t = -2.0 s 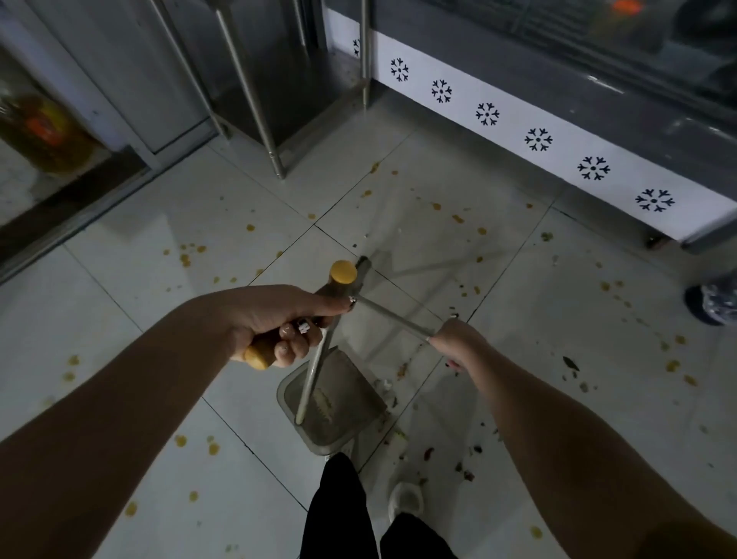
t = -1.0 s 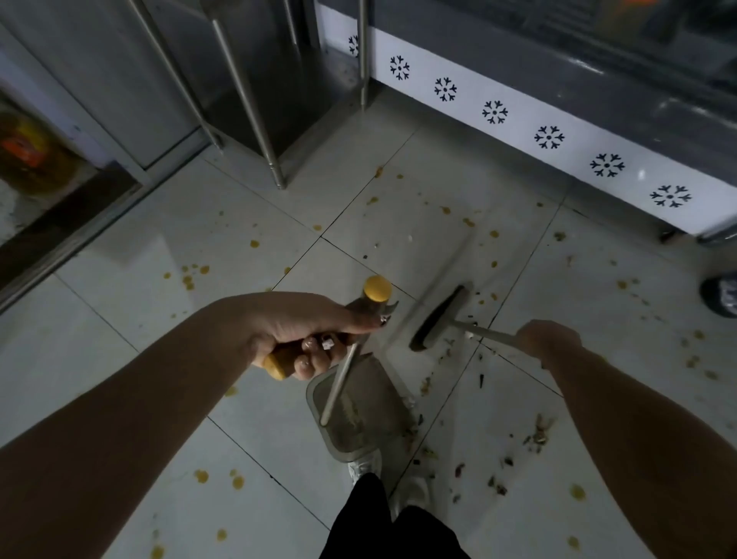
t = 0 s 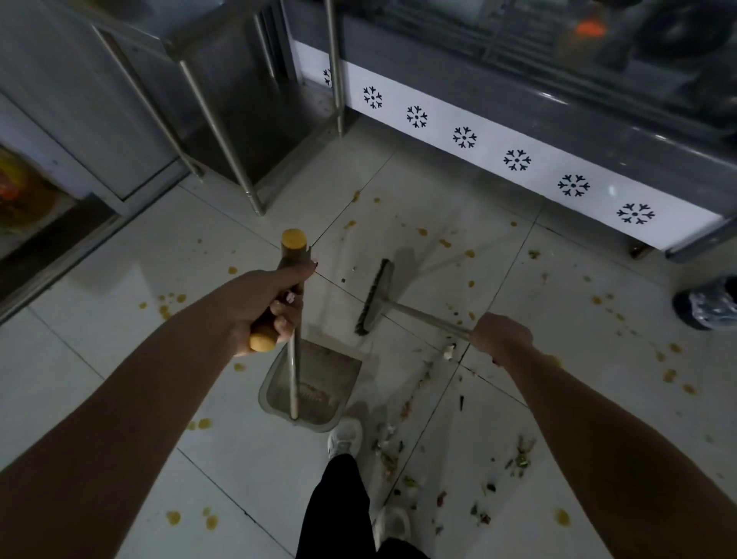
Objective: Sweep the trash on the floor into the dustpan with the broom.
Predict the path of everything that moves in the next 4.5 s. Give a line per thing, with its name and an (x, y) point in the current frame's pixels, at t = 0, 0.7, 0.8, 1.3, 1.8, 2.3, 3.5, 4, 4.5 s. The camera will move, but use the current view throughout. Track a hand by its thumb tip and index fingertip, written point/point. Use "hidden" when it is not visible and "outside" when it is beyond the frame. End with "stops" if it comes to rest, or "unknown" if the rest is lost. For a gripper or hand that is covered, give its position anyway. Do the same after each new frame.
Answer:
gray broom with yellow tip: (419, 316) (351, 243) (367, 245) (421, 249) (367, 253) (461, 303) (542, 435) (439, 392) (426, 426)
long-handled gray dustpan: (299, 364) (285, 219) (284, 220) (286, 216) (298, 211) (344, 219) (418, 416) (350, 507) (290, 552)
pile of food scraps: (432, 455) (432, 455) (432, 455) (432, 455) (432, 455) (432, 455) (469, 476) (438, 483) (413, 492)
left hand: (318, 269)/(300, 288) (293, 178)/(285, 195) (299, 175)/(291, 190) (310, 171)/(302, 185) (328, 168)/(317, 183) (388, 171)/(373, 185) (483, 333)/(465, 351) (409, 410)/(384, 437) (369, 448)/(338, 479)
right hand: (482, 339)/(485, 346) (388, 263)/(390, 272) (403, 268)/(405, 278) (465, 269)/(472, 277) (401, 274)/(404, 283) (513, 341)/(521, 349) (606, 490)/(612, 506) (482, 435)/(487, 444) (486, 462)/(494, 478)

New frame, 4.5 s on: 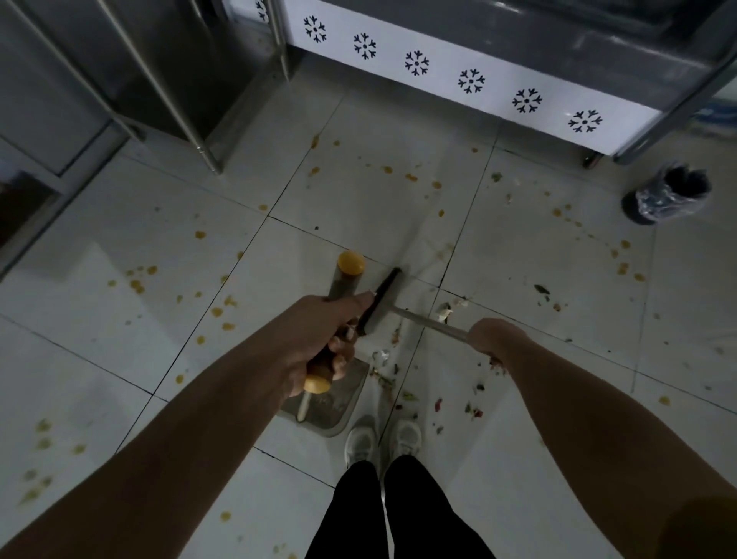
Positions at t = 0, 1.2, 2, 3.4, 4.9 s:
gray broom with yellow tip: (420, 319) (511, 361) (531, 497) (580, 447) (621, 419)
long-handled gray dustpan: (324, 384) (551, 550) outside outside outside
pile of food scraps: (417, 375) (598, 474) outside (656, 471) (693, 494)
left hand: (377, 295)/(355, 321) (565, 450)/(516, 458) outside outside outside
right hand: (477, 337)/(485, 347) (566, 353)/(576, 362) (601, 468)/(617, 472) (625, 393)/(622, 387) (683, 378)/(672, 375)

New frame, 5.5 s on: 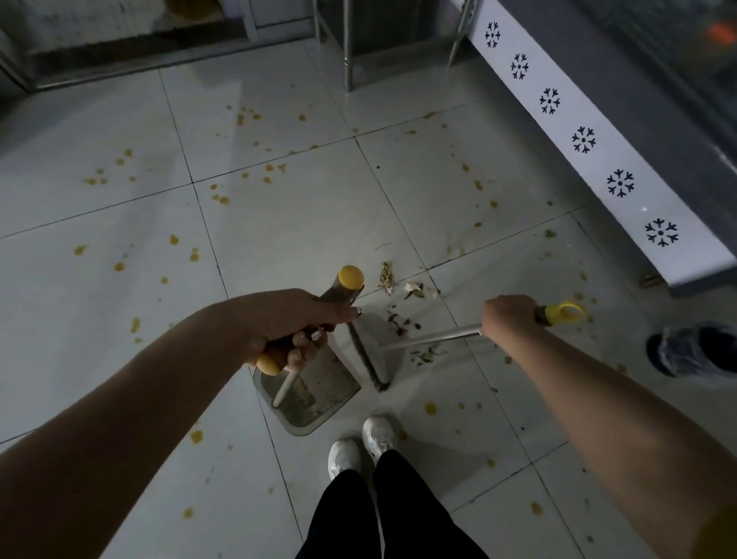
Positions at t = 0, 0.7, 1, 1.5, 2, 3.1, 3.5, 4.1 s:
gray broom with yellow tip: (435, 338) (516, 328) (580, 337) (612, 315) (576, 304) (568, 330) (567, 337) (516, 333)
long-handled gray dustpan: (301, 376) (376, 353) (456, 337) (581, 275) (598, 270) (554, 283) (478, 289) (445, 299)
pile of food scraps: (404, 318) (422, 308) (436, 328) (444, 343) (440, 341) (445, 335) (440, 335) (416, 288)
left hand: (357, 318)/(324, 332) (441, 303)/(411, 307) (527, 305)/(494, 303) (635, 259)/(599, 254) (648, 259)/(614, 258) (600, 269)/(578, 267) (544, 278)/(513, 269) (514, 293)/(479, 285)
right hand: (494, 328)/(500, 327) (600, 328)/(615, 324) (665, 368)/(666, 369) (638, 350)/(632, 355) (569, 333)/(563, 339) (574, 351)/(573, 358) (575, 367)/(580, 372) (527, 360)/(527, 367)

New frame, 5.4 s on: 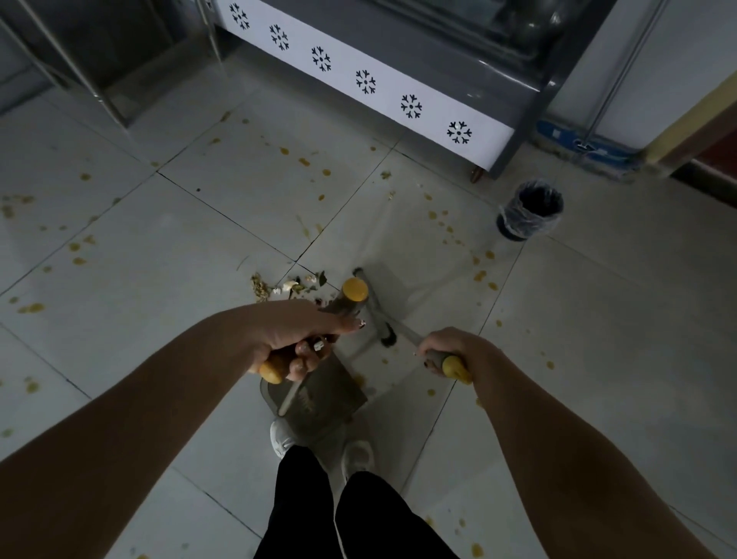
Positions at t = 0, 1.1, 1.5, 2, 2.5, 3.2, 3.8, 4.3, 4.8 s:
gray broom with yellow tip: (405, 333) (340, 227) (407, 136) (434, 80) (410, 102) (403, 113) (361, 181) (359, 231) (308, 246)
long-handled gray dustpan: (305, 385) (187, 247) (315, 99) (398, 12) (400, 18) (393, 34) (365, 130) (313, 258) (290, 287)
pile of food scraps: (293, 288) (314, 292) (314, 292) (314, 292) (314, 292) (314, 292) (314, 292) (314, 292) (283, 288)
left hand: (361, 336)/(326, 346) (252, 167)/(223, 181) (341, 42)/(318, 68) outside outside/(391, 7) outside/(377, 21) (355, 69)/(341, 102) (301, 187)/(291, 220) (270, 231)/(260, 264)
right hand: (420, 355)/(422, 359) (354, 243)/(358, 243) (412, 144)/(419, 148) (441, 96)/(443, 100) (421, 112)/(421, 121) (416, 121)/(414, 129) (378, 178)/(375, 186) (369, 253)/(372, 255) (315, 241)/(319, 237)

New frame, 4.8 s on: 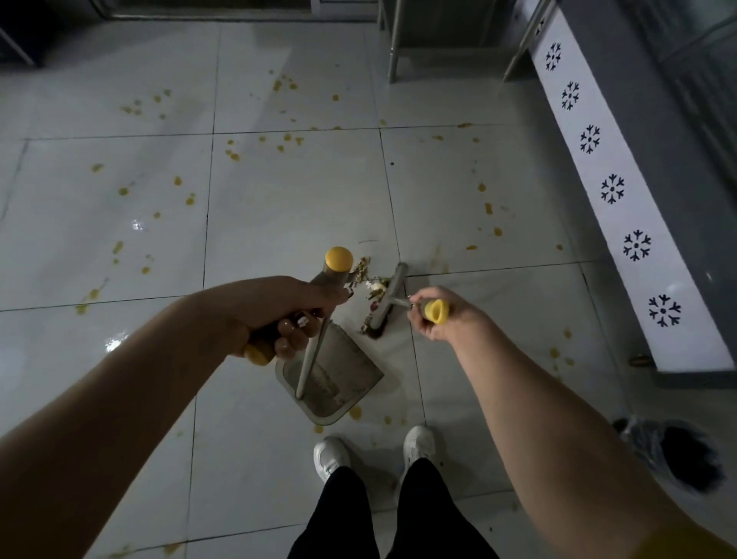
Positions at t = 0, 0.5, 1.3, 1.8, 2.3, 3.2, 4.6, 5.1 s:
gray broom with yellow tip: (400, 302) (392, 339) (364, 321) (355, 332) (366, 291) (356, 293) (421, 241) (409, 272)
long-handled gray dustpan: (318, 358) (273, 376) (234, 376) (201, 377) (194, 375) (212, 379) (346, 271) (343, 274)
pile of food scraps: (371, 292) (366, 287) (353, 282) (347, 282) (349, 282) (338, 282) (395, 220) (387, 232)
left hand: (350, 298)/(318, 315) (322, 304)/(284, 319) (283, 300)/(245, 319) (261, 304)/(223, 323) (263, 303)/(223, 322) (261, 300)/(225, 318) (337, 225)/(331, 238) (344, 221)/(336, 235)
right hand: (409, 304)/(414, 305) (405, 304)/(400, 306) (378, 284)/(373, 289) (360, 281)/(350, 283) (393, 276)/(395, 272) (372, 284)/(375, 289) (436, 265)/(442, 264) (433, 296)/(435, 293)

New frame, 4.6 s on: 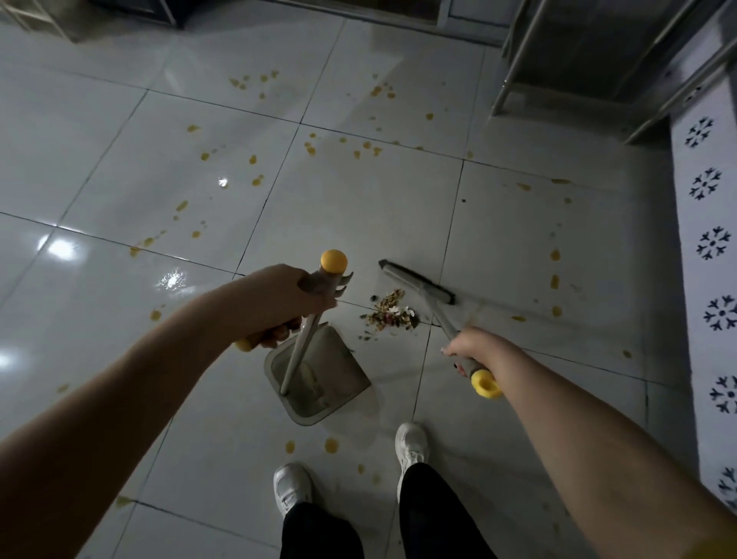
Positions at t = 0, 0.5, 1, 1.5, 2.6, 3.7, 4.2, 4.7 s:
gray broom with yellow tip: (441, 318) (413, 349) (443, 344) (409, 363) (397, 357) (311, 418) (304, 410) (304, 418)
long-handled gray dustpan: (306, 357) (303, 358) (304, 364) (297, 366) (285, 376) (166, 451) (169, 448) (166, 454)
pile of food scraps: (389, 313) (374, 324) (374, 340) (365, 340) (308, 382) (149, 472) (131, 484) (115, 510)
left hand: (321, 297)/(302, 315) (331, 294)/(311, 311) (331, 301)/(312, 318) (333, 299)/(315, 316) (317, 312)/(295, 330) (177, 420)/(144, 443) (172, 419)/(139, 444) (172, 414)/(138, 442)
right hand: (446, 352)/(456, 351) (428, 390)/(435, 384) (462, 384)/(461, 383) (409, 408)/(413, 406) (399, 378)/(399, 381) (316, 446)/(318, 450) (324, 424)/(333, 431) (328, 428)/(336, 441)

